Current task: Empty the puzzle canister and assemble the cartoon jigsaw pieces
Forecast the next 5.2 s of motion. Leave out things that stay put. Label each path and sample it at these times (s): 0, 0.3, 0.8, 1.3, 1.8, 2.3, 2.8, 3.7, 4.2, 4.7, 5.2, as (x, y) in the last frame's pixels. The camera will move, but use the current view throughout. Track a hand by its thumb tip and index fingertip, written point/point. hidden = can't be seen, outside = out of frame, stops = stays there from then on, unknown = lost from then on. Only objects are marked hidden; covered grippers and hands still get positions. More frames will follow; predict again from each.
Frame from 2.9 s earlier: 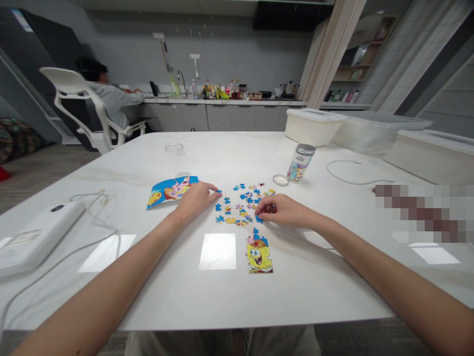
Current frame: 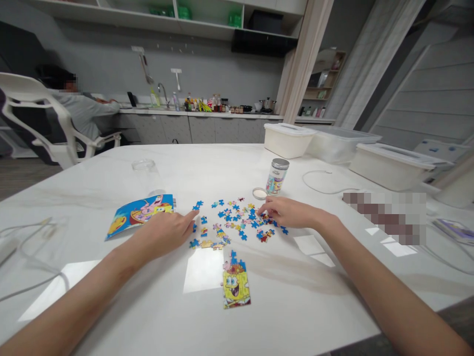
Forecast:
blue jigsaw piece: hidden hidden hidden (255, 225) (248, 226) (241, 227) (244, 249) (241, 253) stops
left hand: (190, 222)/(195, 213) (190, 221)/(193, 213) (192, 222)/(194, 215) (194, 223)/(196, 219) (196, 224)/(198, 222) (213, 243)/(215, 241) (224, 268)/(225, 268) (224, 309)/(233, 273) stops
right hand: (273, 215)/(257, 218) (267, 219)/(254, 225) (259, 228)/(253, 226) (260, 229)/(257, 226) (251, 232)/(245, 230) (241, 233)/(229, 228) (244, 248)/(236, 251) (241, 252)/(237, 247) (241, 254)/(238, 250) (243, 253)/(237, 254) (240, 250)/(236, 253)

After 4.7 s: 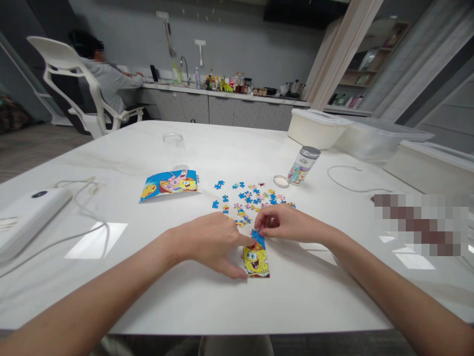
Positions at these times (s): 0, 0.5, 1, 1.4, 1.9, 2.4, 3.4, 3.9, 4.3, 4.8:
left hand: (244, 277)/(251, 248) (244, 277)/(252, 248) (242, 240)/(239, 233) (236, 235)/(234, 233) (234, 233)/(235, 230) (231, 230)/(236, 225) (219, 217)/(220, 213) (211, 204)/(208, 204) (205, 202)/(201, 207) (211, 217)/(206, 206)
right hand: (262, 233)/(256, 233) (260, 230)/(256, 231) (263, 215)/(261, 219) (265, 212)/(261, 217) (263, 219)/(261, 218) (266, 219)/(264, 219) (293, 197)/(291, 202) (280, 205)/(278, 206) (280, 198)/(278, 202) (281, 200)/(280, 204)

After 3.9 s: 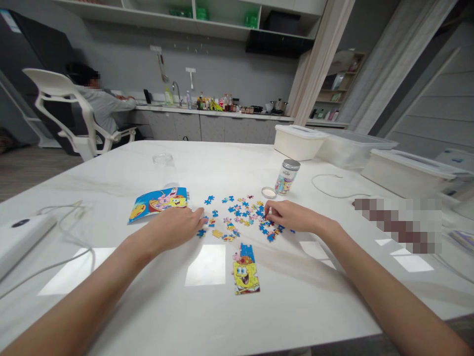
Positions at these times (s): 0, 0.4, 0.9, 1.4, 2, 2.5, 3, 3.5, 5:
blue jigsaw piece: hidden hidden hidden hidden (258, 214) (258, 216) (243, 222) (237, 230) (249, 241)
left hand: (201, 221)/(198, 220) (195, 219)/(191, 224) (201, 234)/(197, 222) (202, 217)/(198, 224) (200, 220)/(203, 218) (210, 220)/(209, 221) (233, 225)/(232, 222) (238, 228)/(232, 221) (233, 281)/(242, 268)
right hand: (269, 216)/(267, 217) (268, 210)/(267, 214) (270, 211)/(269, 216) (270, 217)/(260, 218) (262, 218)/(258, 220) (264, 216)/(257, 218) (246, 221)/(242, 223) (235, 235)/(238, 226) (247, 239)/(246, 241)

